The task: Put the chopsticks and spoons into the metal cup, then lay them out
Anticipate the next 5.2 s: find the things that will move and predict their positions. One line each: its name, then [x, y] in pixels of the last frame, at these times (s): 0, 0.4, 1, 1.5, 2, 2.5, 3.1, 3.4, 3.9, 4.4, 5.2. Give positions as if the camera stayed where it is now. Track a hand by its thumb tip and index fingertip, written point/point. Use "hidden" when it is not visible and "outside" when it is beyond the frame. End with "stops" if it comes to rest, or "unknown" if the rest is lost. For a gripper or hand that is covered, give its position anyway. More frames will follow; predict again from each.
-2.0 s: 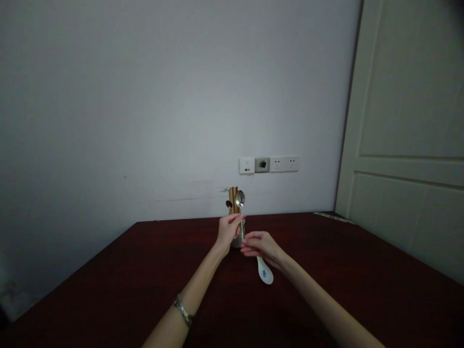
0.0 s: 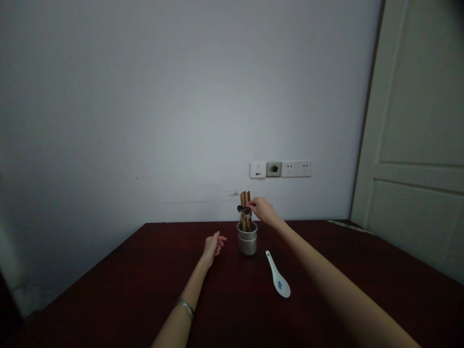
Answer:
white ceramic spoon: [278, 276] [278, 276] [278, 276] [278, 276] [278, 276] [278, 276] [278, 276] [278, 276] [275, 274] [276, 275] [264, 253]
left hand: [220, 230]/[226, 240] [221, 232]/[226, 241] [221, 233]/[226, 241] [221, 233]/[226, 242] [222, 234]/[227, 242] [222, 234]/[225, 243] [230, 211]/[230, 214] [277, 258]/[274, 252] [275, 253]/[269, 255] [273, 251]/[271, 261] [260, 224]/[256, 234]
right hand: [248, 205]/[248, 208] [245, 211]/[245, 213] [247, 211]/[247, 213] [249, 211]/[247, 210] [274, 223]/[271, 222] [297, 255]/[295, 249] stops

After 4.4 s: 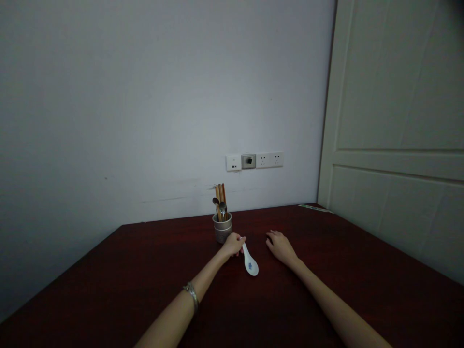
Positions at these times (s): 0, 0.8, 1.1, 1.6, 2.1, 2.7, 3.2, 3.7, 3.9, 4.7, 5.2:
white ceramic spoon: [249, 259] [232, 239] [229, 236] [225, 228] [230, 209] [229, 213] [222, 203] [220, 217] stops
left hand: [246, 237]/[244, 247] [229, 214]/[227, 223] [224, 213]/[222, 221] [214, 209]/[213, 217] [216, 212]/[216, 217] [233, 224]/[232, 230] [238, 250]/[233, 261] stops
right hand: [268, 239]/[267, 234] [268, 240]/[267, 234] [261, 237]/[257, 235] [234, 234]/[234, 238] [238, 204]/[238, 209] [227, 198]/[227, 201] [221, 189]/[223, 191] [218, 209]/[219, 210] [217, 213]/[219, 214] [220, 216]/[221, 217] [221, 216]/[223, 218]

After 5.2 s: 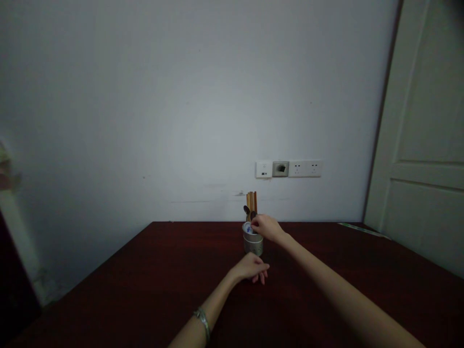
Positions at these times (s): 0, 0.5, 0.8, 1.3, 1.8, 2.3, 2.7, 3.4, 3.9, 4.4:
left hand: [271, 265]/[267, 279] [272, 265]/[268, 280] [271, 265]/[267, 278] [268, 265]/[265, 277] [252, 254]/[248, 266] [223, 250]/[221, 256] [226, 258]/[227, 254] [225, 260]/[225, 252] [229, 257]/[226, 246] [263, 241]/[247, 225]
right hand: [252, 226]/[254, 228] [256, 224]/[256, 226] [272, 225]/[271, 226] [286, 258]/[286, 251] [288, 260]/[286, 253] [289, 260]/[287, 254] [290, 261]/[287, 254] stops

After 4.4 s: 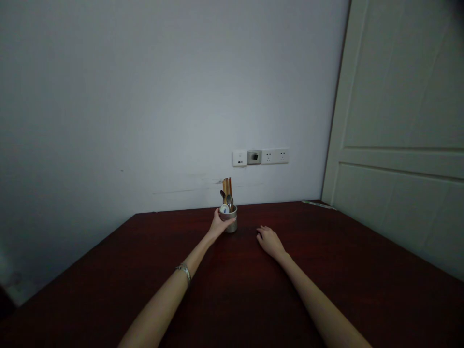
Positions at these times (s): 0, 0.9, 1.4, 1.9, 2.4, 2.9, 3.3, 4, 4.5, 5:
large metal spoon: [230, 203] [219, 201] [175, 206] [151, 219] [148, 221] stops
thin long-handled metal spoon: [223, 197] [213, 197] [168, 202] [142, 214] [139, 217] [137, 218] [135, 219] [138, 223] [132, 214] [123, 190]
white ceramic spoon: [225, 209] [214, 209] [169, 216] [144, 230] [140, 233] stops
metal cup: [229, 220] [220, 219] [176, 226] [151, 240] [150, 242] stops
bunch of wooden chopsticks: [228, 191] [216, 190] [171, 194] [141, 207] [132, 209] [126, 207] stops
left hand: [234, 219]/[223, 207] [223, 214]/[217, 208] [178, 219]/[173, 213] [154, 234]/[147, 228] [154, 237]/[143, 231] [152, 243]/[143, 229] [133, 231]/[128, 225] [138, 224]/[139, 226] [129, 207]/[130, 209] [120, 181]/[121, 182]
right hand: [259, 234]/[257, 229] [259, 234]/[257, 230] [258, 236]/[257, 231] [258, 237]/[258, 232] [247, 233]/[247, 226] [163, 227]/[176, 209] [146, 243]/[162, 217] [147, 253]/[153, 225] [149, 253]/[153, 227] [161, 233]/[163, 219]

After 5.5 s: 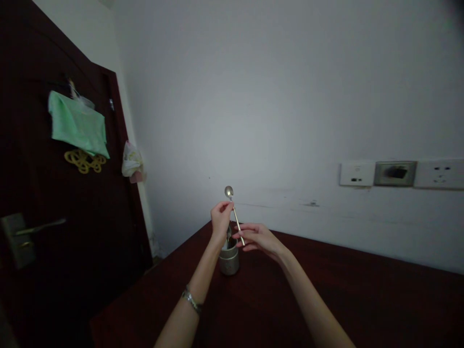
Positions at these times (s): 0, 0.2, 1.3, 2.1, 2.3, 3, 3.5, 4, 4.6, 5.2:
large metal spoon: hidden hidden [228, 234] [228, 232] [227, 225] [232, 214] [266, 237] [266, 243] [266, 243] [264, 247]
thin long-handled metal spoon: [236, 216] [240, 219] [253, 248] stops
white ceramic spoon: [224, 246] [224, 246] [224, 246] [224, 246] [224, 246] [224, 246] [224, 246] [224, 246] [223, 244] [223, 236]
left hand: [232, 203]/[233, 205] [236, 205]/[236, 208] [227, 224]/[229, 224] [226, 215]/[227, 217] [222, 206]/[223, 207] [215, 197]/[212, 192] [221, 212]/[218, 207] [226, 223]/[227, 223] [221, 239]/[219, 240] [221, 226]/[221, 228]
right hand: [240, 232]/[235, 230] [243, 234]/[239, 233] [255, 254]/[256, 255] [256, 253]/[256, 254] [254, 237]/[253, 238] [242, 233]/[242, 233] [267, 243]/[267, 245] [266, 250]/[271, 245] [265, 251]/[269, 243] [268, 241]/[266, 236]

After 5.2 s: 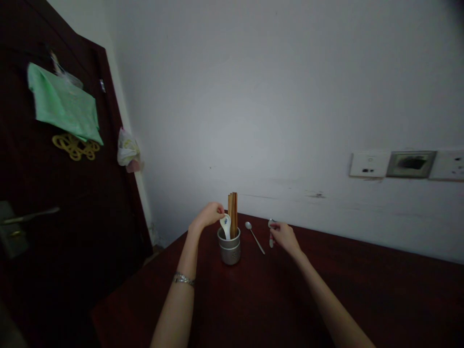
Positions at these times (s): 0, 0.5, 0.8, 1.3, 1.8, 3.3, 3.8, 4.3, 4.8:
large metal spoon: [271, 235] [271, 235] [271, 235] [271, 235] [271, 235] [281, 241] [283, 240] [277, 239] [273, 238]
white ceramic spoon: [226, 226] [231, 210] [233, 208] [198, 240] [204, 253] [201, 249] stops
left hand: [225, 216]/[225, 218] [227, 191]/[228, 193] [227, 191]/[227, 192] [197, 230]/[198, 232] [200, 246]/[200, 248] [192, 250]/[191, 253] [193, 240]/[191, 250] [191, 240]/[191, 248] [189, 233]/[185, 239]
right hand: [272, 231]/[269, 226] [252, 209]/[247, 208] [242, 216]/[240, 222] [271, 224]/[270, 229] [276, 239]/[275, 236] [295, 243]/[290, 236] [300, 242]/[298, 236] [288, 243]/[284, 238] [287, 243]/[284, 234]

